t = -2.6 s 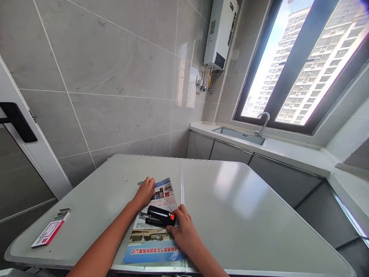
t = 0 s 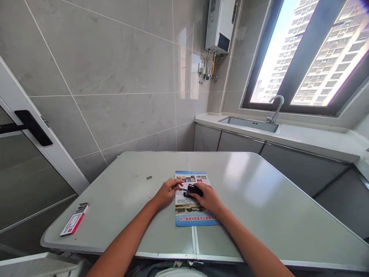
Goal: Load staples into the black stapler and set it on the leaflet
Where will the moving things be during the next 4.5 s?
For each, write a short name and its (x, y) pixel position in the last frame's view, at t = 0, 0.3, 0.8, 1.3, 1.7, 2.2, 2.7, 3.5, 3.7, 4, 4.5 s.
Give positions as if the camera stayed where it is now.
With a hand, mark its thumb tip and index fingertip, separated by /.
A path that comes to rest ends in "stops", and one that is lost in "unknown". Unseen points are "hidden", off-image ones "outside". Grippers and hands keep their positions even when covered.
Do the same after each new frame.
left hand: (179, 184)/(183, 182) (182, 188)/(183, 185) (185, 194)/(186, 190) (185, 195)/(184, 192) (177, 192)/(182, 192) (183, 196)/(183, 195) (150, 174)/(148, 169) (150, 175)/(141, 172) (151, 176)/(146, 172) (153, 176)/(150, 174) (162, 177)/(163, 172)
right hand: (191, 191)/(191, 185) (191, 191)/(191, 186) (190, 195)/(189, 191) (190, 196)/(191, 192) (190, 195)/(191, 190) (188, 202)/(187, 196) (191, 195)/(193, 191) (188, 198)/(188, 193) stops

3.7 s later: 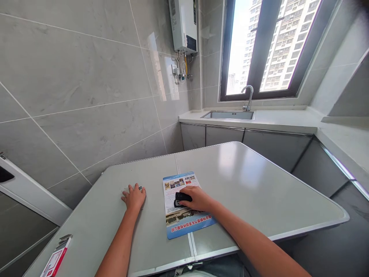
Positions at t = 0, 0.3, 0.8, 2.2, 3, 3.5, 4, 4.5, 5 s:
black stapler: (183, 199) (183, 199) (183, 198) (187, 198) (187, 198) (187, 198) (184, 190) (181, 191) (179, 193)
short strip of staples: (140, 188) (141, 186) hidden (150, 182) stops
left hand: (142, 188)/(136, 186) (143, 189)/(141, 186) (154, 187)/(154, 182) (175, 217)/(173, 206) (175, 208)/(176, 201) (177, 208)/(178, 200) (170, 192)/(171, 183) (166, 187)/(170, 188) (167, 190)/(172, 189)
right hand: (181, 204)/(180, 197) (181, 204)/(181, 198) (180, 204)/(180, 198) (197, 200)/(191, 199) (197, 199)/(189, 198) (191, 193)/(186, 192) (190, 196)/(182, 190) (188, 194)/(179, 192) (185, 195)/(177, 193)

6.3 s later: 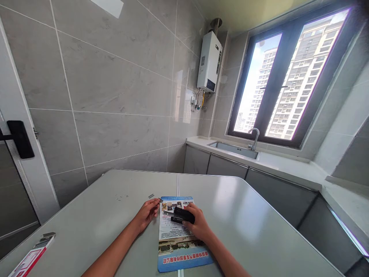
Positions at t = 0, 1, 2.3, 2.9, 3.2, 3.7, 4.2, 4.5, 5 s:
black stapler: (182, 216) (175, 225) (182, 227) (182, 227) (182, 227) (182, 227) (181, 226) (182, 218) (181, 221)
short strip of staples: (151, 196) (151, 196) hidden hidden hidden (160, 198) (163, 199) hidden hidden
short strip of staples: (160, 200) (167, 214) (194, 209) (200, 193) (204, 190) stops
left hand: (161, 200)/(160, 203) (167, 215)/(169, 218) (152, 203)/(156, 204) (153, 205)/(158, 204) (152, 204)/(158, 203) (158, 199)/(162, 199) (163, 202)/(165, 197) (166, 207)/(168, 206) (171, 220)/(174, 218)
right hand: (185, 222)/(181, 213) (177, 233)/(168, 220) (195, 211)/(190, 209) (203, 195)/(199, 194) (205, 190)/(203, 190) (188, 202)/(189, 204) (181, 239)/(178, 219) (182, 224)/(180, 215) (182, 225)/(181, 220)

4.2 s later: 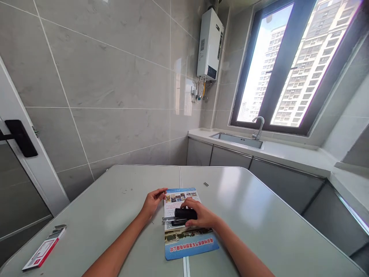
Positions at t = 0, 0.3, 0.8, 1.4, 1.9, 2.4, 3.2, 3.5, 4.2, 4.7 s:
black stapler: (184, 216) (186, 208) (185, 211) (185, 211) (185, 211) (185, 211) (185, 210) (185, 211) (189, 207) (190, 209)
left hand: (166, 194)/(168, 189) (170, 199)/(171, 197) (175, 211)/(178, 209) (176, 214)/(177, 213) (176, 215)/(178, 214) (174, 207)/(174, 207) (174, 211)/(176, 210) (176, 215)/(177, 213) (174, 212)/(177, 210) (175, 213)/(177, 209)
right hand: (185, 228)/(181, 210) (186, 214)/(183, 206) (186, 215)/(185, 211) (187, 215)/(185, 211) (186, 215)/(186, 211) (187, 215)/(186, 212) (187, 215)/(186, 210) (187, 215)/(186, 210) (187, 212)/(186, 204) (188, 215)/(186, 205)

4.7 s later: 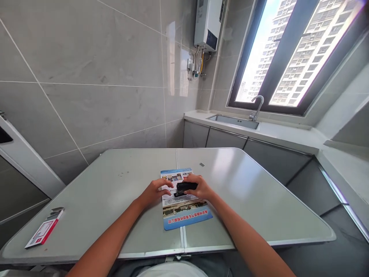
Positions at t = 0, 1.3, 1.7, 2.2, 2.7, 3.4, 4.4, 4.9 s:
black stapler: (186, 188) (201, 174) (200, 178) (197, 180) (194, 180) (192, 180) (190, 183) (202, 179)
left hand: (172, 192)/(173, 188) (168, 185)/(165, 175) (174, 192)/(177, 182) (175, 195)/(177, 184) stops
right hand: (184, 193)/(182, 184) (199, 177)/(199, 171) (199, 182)/(196, 177) (195, 185)/(193, 179) (192, 181)/(188, 177) (192, 182)/(187, 179) (192, 184)/(189, 186) (206, 182)/(203, 179)

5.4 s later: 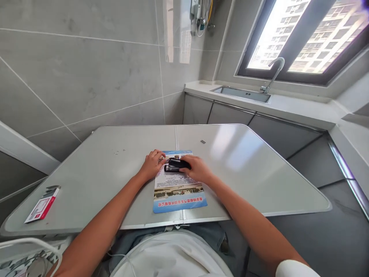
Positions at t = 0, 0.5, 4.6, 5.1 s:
black stapler: (178, 165) (188, 167) (211, 170) (211, 170)
right hand: (181, 169)/(179, 163) (193, 172)/(188, 165) unknown

